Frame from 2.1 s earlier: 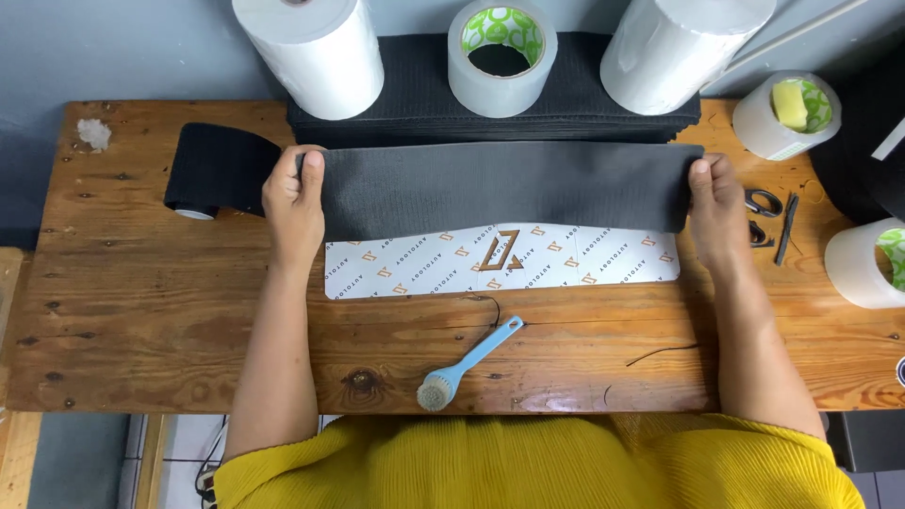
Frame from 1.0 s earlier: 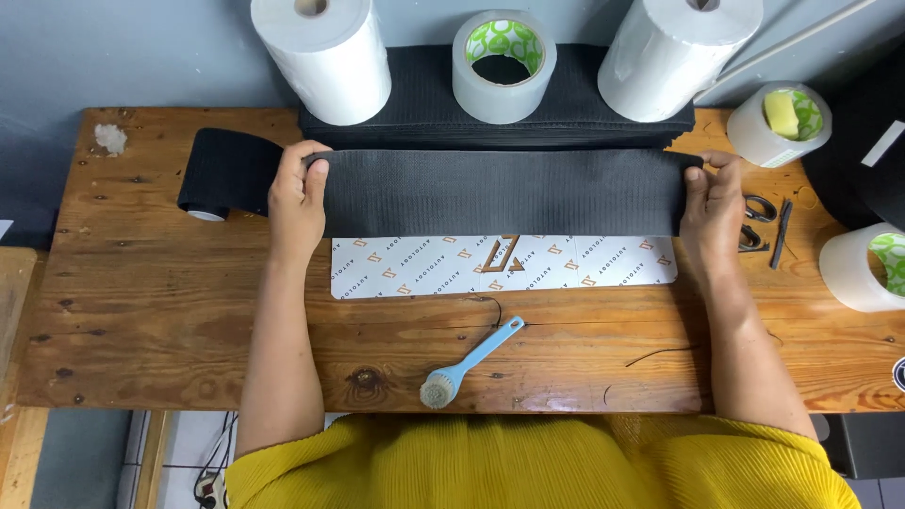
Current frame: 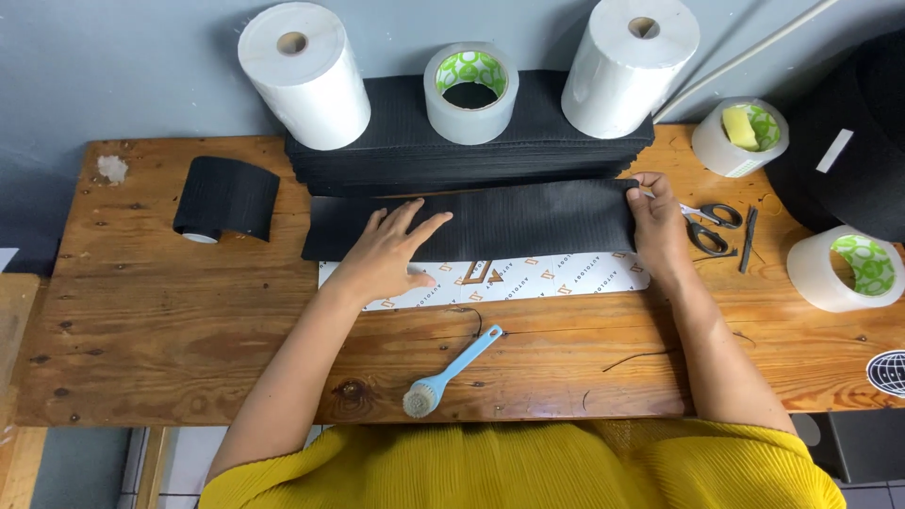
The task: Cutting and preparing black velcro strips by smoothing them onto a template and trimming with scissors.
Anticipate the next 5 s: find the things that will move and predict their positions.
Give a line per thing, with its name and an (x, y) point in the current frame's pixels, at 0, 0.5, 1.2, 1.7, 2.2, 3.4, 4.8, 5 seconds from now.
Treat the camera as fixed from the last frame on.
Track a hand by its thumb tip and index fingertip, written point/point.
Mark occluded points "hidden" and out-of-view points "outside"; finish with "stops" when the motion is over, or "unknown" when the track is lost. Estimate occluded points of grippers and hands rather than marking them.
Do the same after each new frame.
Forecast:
black velcro strip: (474, 225) (475, 227) (428, 218) (413, 222) (408, 238) (411, 226) (403, 229) (431, 223)
white plastic film roll: (626, 68) (626, 68) (626, 68) (625, 66) (633, 61) (565, 302) (544, 301) (544, 301)
clear tape roll with green core: (471, 93) (471, 93) (471, 93) (471, 93) (471, 93) (471, 93) (458, 211) (450, 288)
left hand: (434, 284)/(446, 216) (434, 270)/(454, 192) (397, 257)/(400, 198) (388, 255)/(391, 204) (392, 267)/(401, 220) (384, 256)/(394, 207) (408, 254)/(412, 205) (407, 254)/(412, 205)
right hand: (632, 193)/(630, 185) (642, 188)/(640, 182) (624, 101)/(676, 37) (595, 96)/(645, 45) (616, 84)/(666, 44) (593, 361)/(580, 309) (511, 238)/(492, 223) (487, 297)/(468, 283)

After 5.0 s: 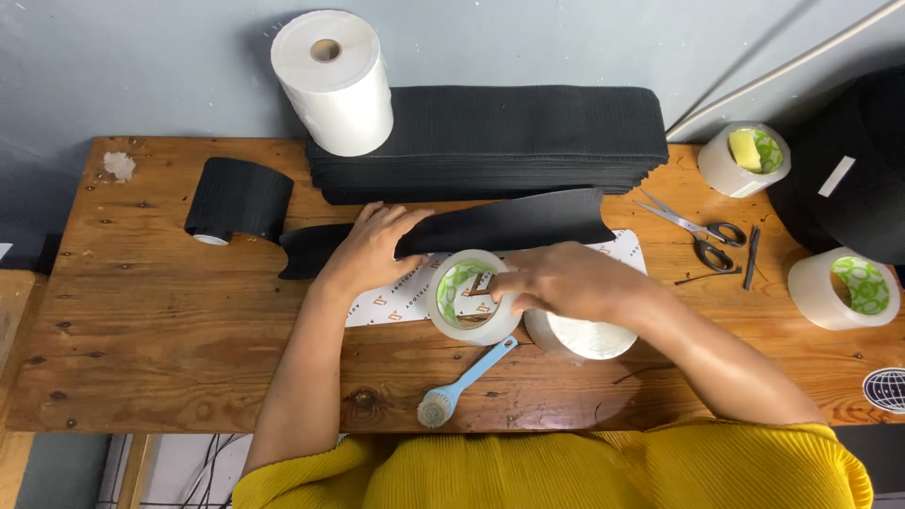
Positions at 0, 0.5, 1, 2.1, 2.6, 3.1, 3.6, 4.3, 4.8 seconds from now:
light blue brush: (462, 382) (462, 382) (462, 382) (462, 382) (440, 385) (499, 195) (542, 85) (522, 118) (532, 137)
left hand: (424, 262)/(431, 213) (427, 260)/(433, 215) (422, 253)/(427, 210) (421, 254)/(428, 210) (423, 255)/(431, 212) (425, 256)/(428, 215) (429, 252)/(446, 202) (495, 202)/(483, 141) (494, 202)/(475, 141)
right hand: (510, 307)/(490, 292) (511, 315)/(492, 298) (630, 184)/(624, 183) (680, 301)/(620, 279) (462, 411)/(446, 360) (532, 228)/(525, 199) (567, 88)/(562, 71) (546, 111)/(535, 103) (552, 130)/(534, 126)

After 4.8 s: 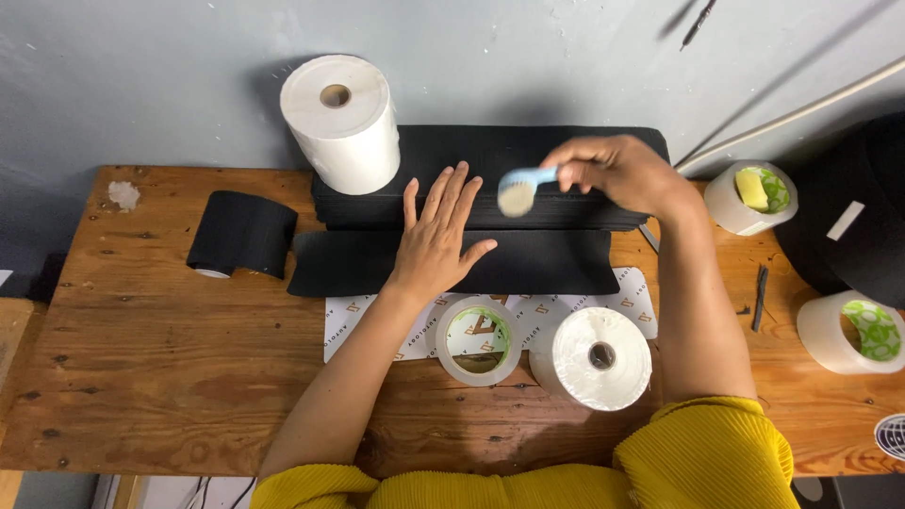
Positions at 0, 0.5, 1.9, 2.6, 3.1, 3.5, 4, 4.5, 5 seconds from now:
light blue brush: (537, 178) (569, 177) (549, 406) (500, 386) (469, 416) (473, 381) stops
left hand: (498, 240)/(479, 180) (492, 242)/(479, 179) (465, 221)/(471, 172) (454, 408)/(487, 371) (432, 445)/(454, 405) (435, 401)/(457, 371) (425, 340)/(432, 288) (464, 373)/(481, 307) (371, 284)/(369, 259)
right hand: (558, 172)/(539, 167) (601, 183)/(584, 161) (575, 385)/(549, 376) (540, 393)/(534, 384) (602, 371)/(579, 325) (599, 356)/(580, 313) (592, 287)/(590, 268) (562, 294)/(555, 273) (571, 257)/(571, 255)

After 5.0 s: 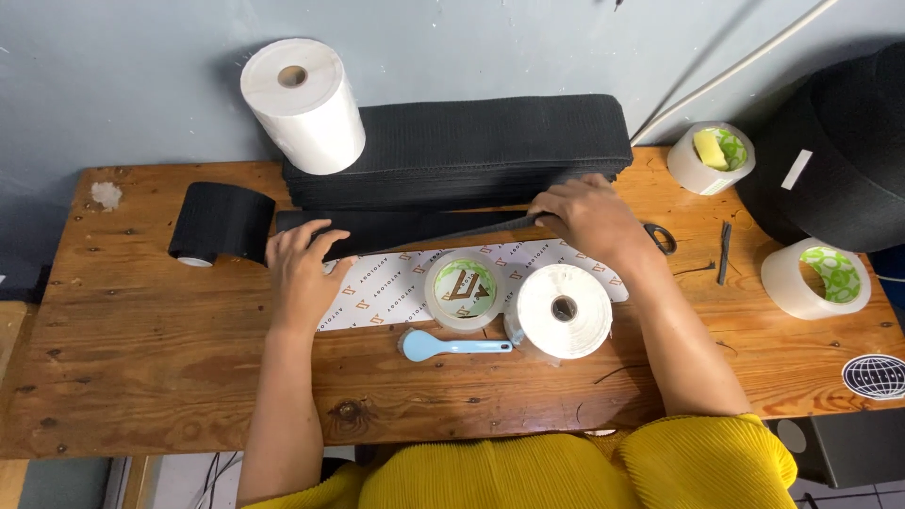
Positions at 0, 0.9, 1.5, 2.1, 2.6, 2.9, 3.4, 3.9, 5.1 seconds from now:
black velcro strip: (431, 229) (510, 109) (503, 85) (471, 84) (454, 92) (445, 123) stops
left hand: (349, 259)/(345, 235) (307, 113)/(335, 104) (311, 45)/(295, 40) (323, 72)/(325, 39) (315, 97)/(313, 63) (327, 96)/(323, 78) (337, 105)/(322, 67) stops
right hand: (536, 218)/(536, 217) (698, 98)/(693, 96) (698, 109)/(724, 93) (644, 121)/(647, 102) (618, 130)/(625, 108) (618, 129)/(620, 116) (635, 129)/(624, 117) (625, 133)/(620, 119) (630, 138)/(627, 120)

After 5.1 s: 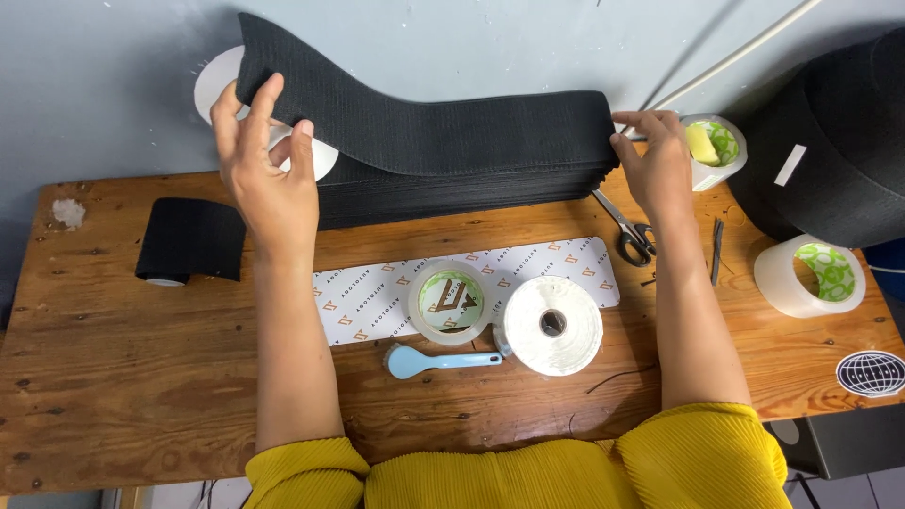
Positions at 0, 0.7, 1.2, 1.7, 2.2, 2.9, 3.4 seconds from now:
white plastic film roll: (271, 127) (271, 127) (271, 127) (271, 127) (265, 123) (233, 116) (109, 99)
left hand: (299, 120)/(281, 83) (302, 125)/(287, 85) (296, 124)/(277, 87) (309, 125)/(236, 66) (323, 142)/(179, 70) (283, 134)/(185, 102) (182, 118)/(19, 122)
right hand: (618, 138)/(614, 119) (489, 172)/(478, 144) (486, 168)/(474, 140) (477, 175)/(460, 141) (471, 186)/(458, 142) stops

